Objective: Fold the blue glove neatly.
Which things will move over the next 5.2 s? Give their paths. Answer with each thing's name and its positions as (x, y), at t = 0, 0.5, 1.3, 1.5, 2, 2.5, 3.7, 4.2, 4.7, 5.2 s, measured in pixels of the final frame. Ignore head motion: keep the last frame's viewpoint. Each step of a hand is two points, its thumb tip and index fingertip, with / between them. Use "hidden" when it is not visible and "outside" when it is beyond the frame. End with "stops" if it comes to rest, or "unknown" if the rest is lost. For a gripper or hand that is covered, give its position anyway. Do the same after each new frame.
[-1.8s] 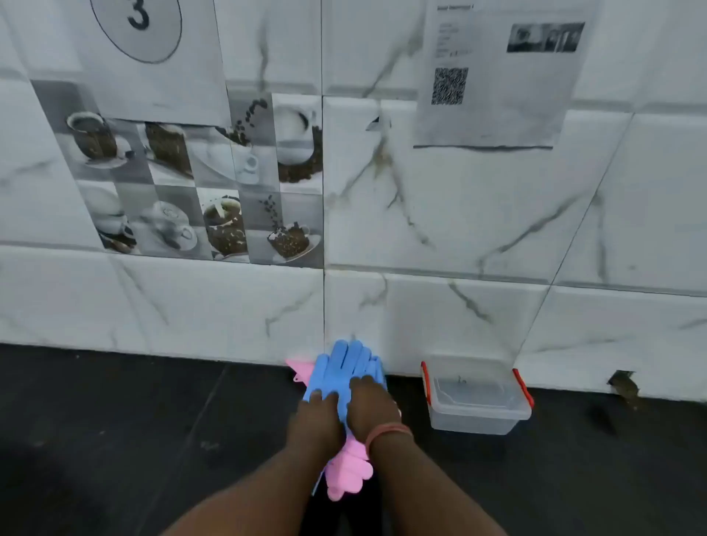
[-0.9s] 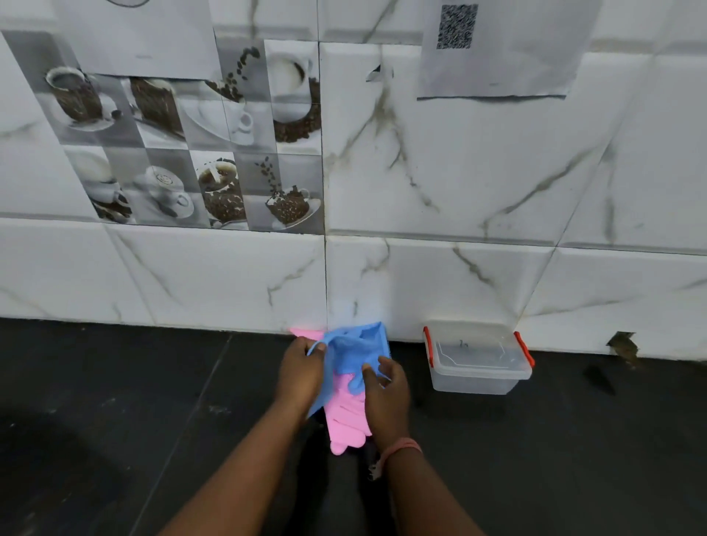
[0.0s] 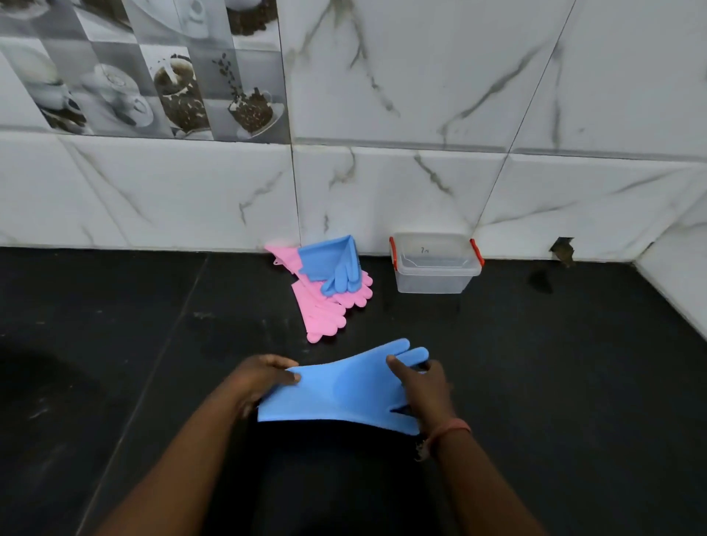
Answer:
blue rubber glove: (333, 263) (333, 263) (333, 263) (333, 263) (334, 262) (322, 261) (353, 340) (353, 395) (347, 394) (347, 398)
left hand: (299, 382)/(295, 370) (340, 413)/(333, 373) (335, 393)/(326, 358) (335, 387)/(330, 357) (321, 372)/(327, 355) (267, 269)/(314, 276) (304, 314)/(316, 313) (285, 372)/(296, 362) (276, 374)/(287, 363) (279, 380)/(287, 372)
right hand: (389, 356)/(409, 357) (355, 395)/(367, 360) (358, 385)/(375, 359) (348, 341)/(354, 330) (316, 289)/(327, 290) (393, 221)/(378, 213) (415, 323)/(398, 324) (411, 390)/(412, 386) (411, 390)/(417, 383) (418, 389)/(433, 394)

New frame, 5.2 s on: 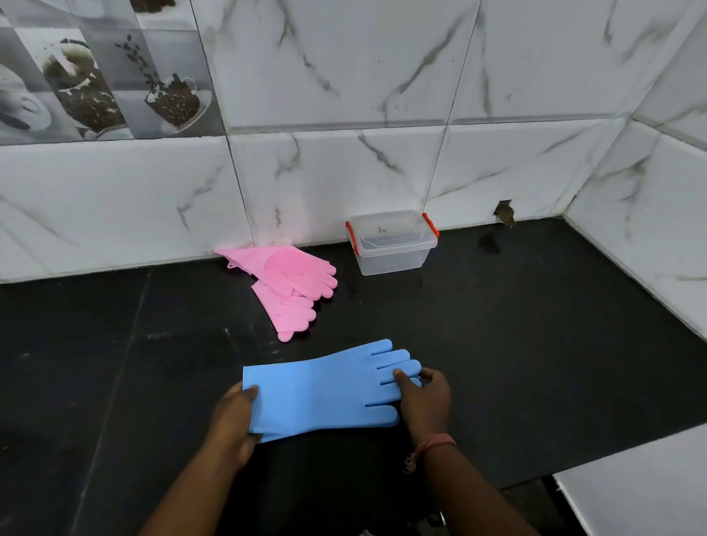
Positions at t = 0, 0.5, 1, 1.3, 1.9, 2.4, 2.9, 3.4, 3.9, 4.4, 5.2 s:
left hand: (257, 389)/(263, 379) (252, 392)/(254, 379) (253, 394)/(254, 385) (252, 402)/(253, 392) (233, 400)/(240, 392) (257, 383)/(252, 384) (252, 384)/(253, 387) (251, 383)/(252, 384) (256, 381)/(253, 383) (255, 382)/(251, 380) (250, 394)/(249, 389)
right hand: (399, 367)/(413, 369) (433, 381)/(429, 377) (412, 375)/(419, 365) (417, 374)/(420, 365) (401, 365)/(407, 353) (378, 364)/(403, 346) (397, 353)/(404, 358) (406, 345)/(410, 354) (409, 344)/(409, 353) (402, 345)/(408, 357) (391, 366)/(406, 360)

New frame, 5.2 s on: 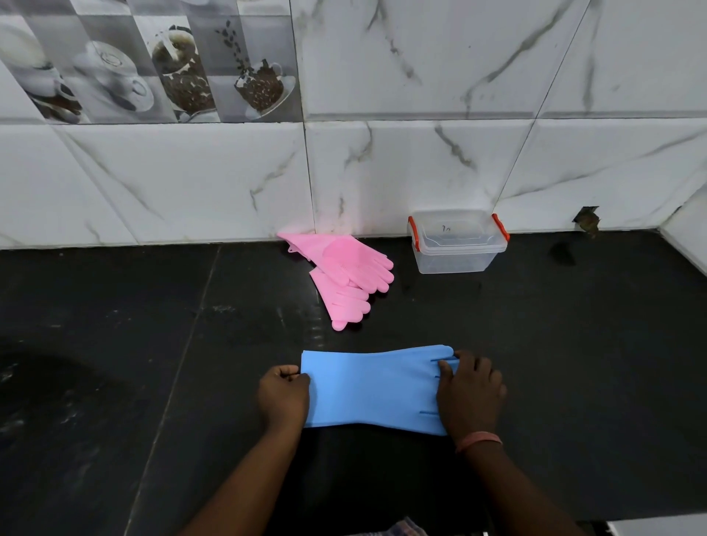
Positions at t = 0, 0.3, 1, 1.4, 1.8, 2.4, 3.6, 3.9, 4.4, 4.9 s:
blue rubber glove: (382, 388) (380, 389) (381, 388) (381, 388) (381, 388) (381, 388) (381, 388) (381, 388) (390, 388) (408, 381)
left hand: (303, 377)/(302, 372) (301, 377)/(302, 372) (329, 366)/(328, 341) (358, 374)/(352, 346) (356, 372)/(352, 344) (356, 372)/(352, 344) (347, 376)/(339, 345) (323, 384)/(289, 367) (322, 376)/(311, 373) (374, 361)/(376, 361)
right hand: (444, 370)/(461, 367) (442, 362)/(458, 360) (420, 358)/(426, 341) (399, 365)/(414, 340) (404, 364)/(416, 336) (469, 366)/(480, 337) (405, 359)/(414, 335) (399, 358)/(410, 328) (368, 374)/(380, 328) (365, 360)/(376, 335)

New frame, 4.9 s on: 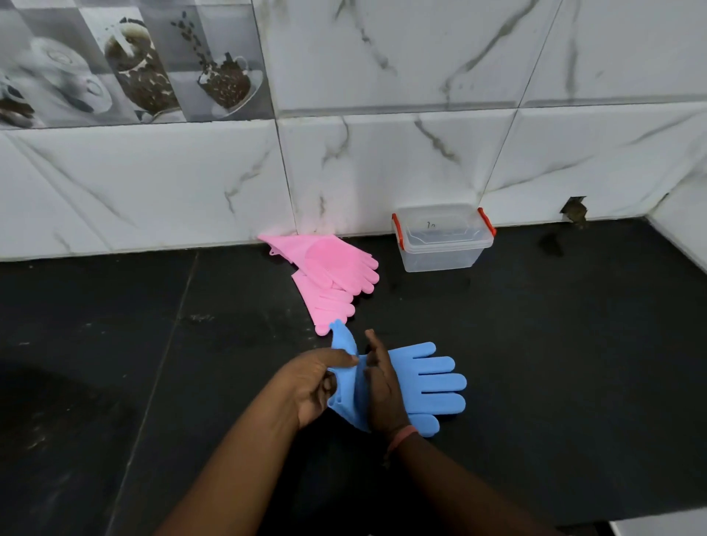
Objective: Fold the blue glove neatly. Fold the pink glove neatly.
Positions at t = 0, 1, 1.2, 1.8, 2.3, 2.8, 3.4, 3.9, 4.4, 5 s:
blue rubber glove: (395, 385) (405, 384) (410, 387) (402, 387) (441, 321) (443, 339) (445, 358) (474, 322) (474, 315) (474, 315)
left hand: (356, 368)/(359, 367) (404, 392)/(414, 367) (386, 386)/(406, 354) (398, 373)/(395, 375) (435, 342)/(441, 338) (444, 376)/(446, 329) (426, 335)/(423, 335) (458, 308)/(446, 307) (449, 299)/(439, 277) (456, 312)/(451, 287)
right hand: (349, 366)/(361, 339) (431, 383)/(437, 378) (436, 381)/(433, 354) (437, 384)/(437, 364) (442, 344)/(439, 340) (449, 326)/(438, 315) (464, 327)/(453, 327) (486, 285)/(482, 300) (472, 290)/(479, 271) (460, 304)/(466, 277)

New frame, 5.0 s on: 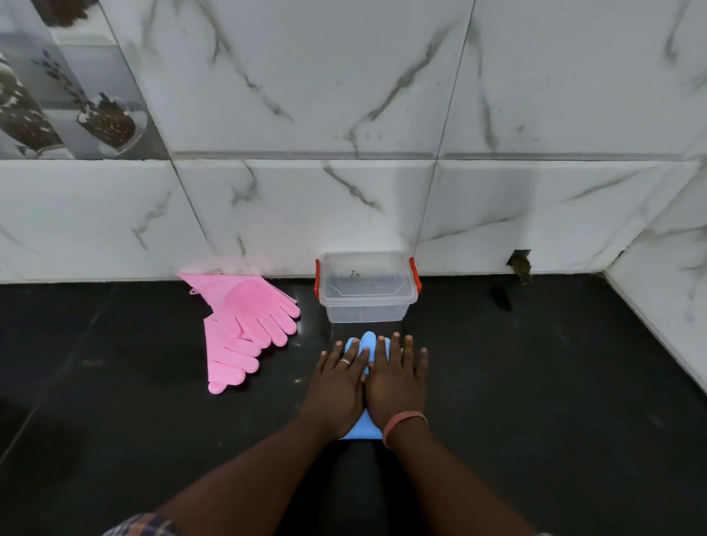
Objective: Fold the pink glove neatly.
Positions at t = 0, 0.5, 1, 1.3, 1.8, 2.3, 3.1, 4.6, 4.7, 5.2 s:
pink rubber glove: (249, 306) (249, 306) (239, 300) (210, 303) (222, 356) (253, 322) (250, 411) (258, 450) stops
pink rubber glove: (230, 357) (230, 357) (167, 336) (137, 342) outside outside outside outside outside hidden
left hand: (363, 377)/(365, 345) (221, 373)/(224, 356) (164, 358)/(177, 354) (169, 357)/(194, 359) (168, 325)/(194, 331) (190, 418)/(192, 351) (140, 376)/(210, 372) (183, 383)/(191, 358) (186, 384)/(183, 354) (138, 273)/(155, 275)
right hand: (371, 366)/(383, 335) (218, 366)/(230, 367) (228, 340)/(241, 329) (181, 290)/(189, 283) (252, 368)/(267, 395) (272, 319)/(273, 308) (185, 387)/(191, 353) (230, 379)/(235, 372) (215, 373)/(220, 368) (151, 346)/(184, 299)

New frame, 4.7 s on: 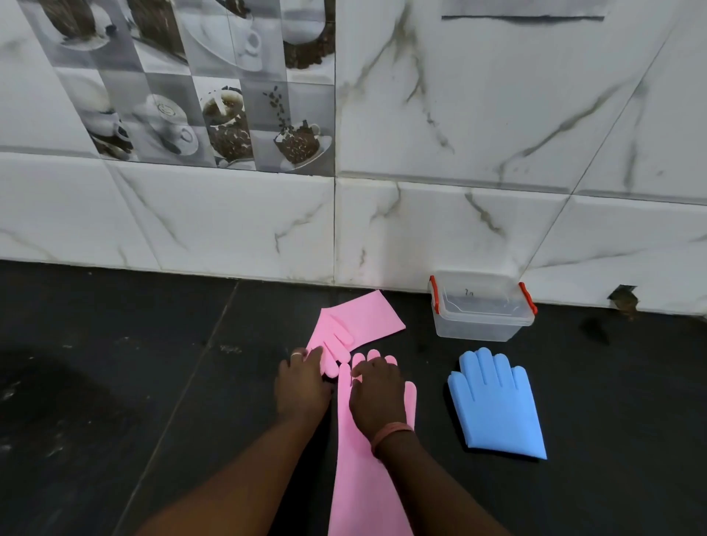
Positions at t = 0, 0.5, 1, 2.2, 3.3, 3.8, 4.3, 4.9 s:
pink rubber glove: (353, 325) (299, 187) (290, 405) (401, 466) outside outside outside outside
left hand: (325, 377)/(319, 350) (320, 273)/(332, 275) (317, 302)/(367, 329) (357, 405)/(360, 380) (352, 457)/(352, 452) (348, 499)/(338, 482) (353, 453)/(337, 466) (363, 400)/(354, 402)
right hand: (356, 370)/(355, 367) (318, 337)/(342, 300) (374, 348)/(371, 340) (398, 410)/(402, 399) (400, 480)/(408, 448) (414, 515)/(411, 465) (399, 460)/(414, 454) (403, 399)/(412, 394)

